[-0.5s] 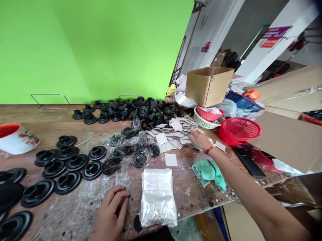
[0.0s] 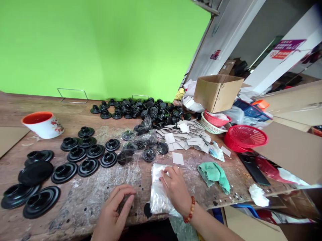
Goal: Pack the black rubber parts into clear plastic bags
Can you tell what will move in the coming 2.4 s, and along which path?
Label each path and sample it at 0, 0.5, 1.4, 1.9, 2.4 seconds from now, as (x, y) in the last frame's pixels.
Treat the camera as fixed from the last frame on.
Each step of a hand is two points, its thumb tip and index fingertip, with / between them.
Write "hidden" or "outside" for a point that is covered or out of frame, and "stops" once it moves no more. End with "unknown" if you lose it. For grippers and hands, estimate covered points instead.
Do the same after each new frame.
clear plastic bag: hidden (161, 189) (162, 186) (134, 219) (114, 225)
left hand: (132, 197)/(135, 195) (124, 204)/(127, 202) (142, 197)/(142, 197) unknown
right hand: (162, 177)/(160, 175) (165, 171)/(162, 171) (164, 171)/(162, 172) (140, 207)/(137, 206) (110, 205)/(116, 218)

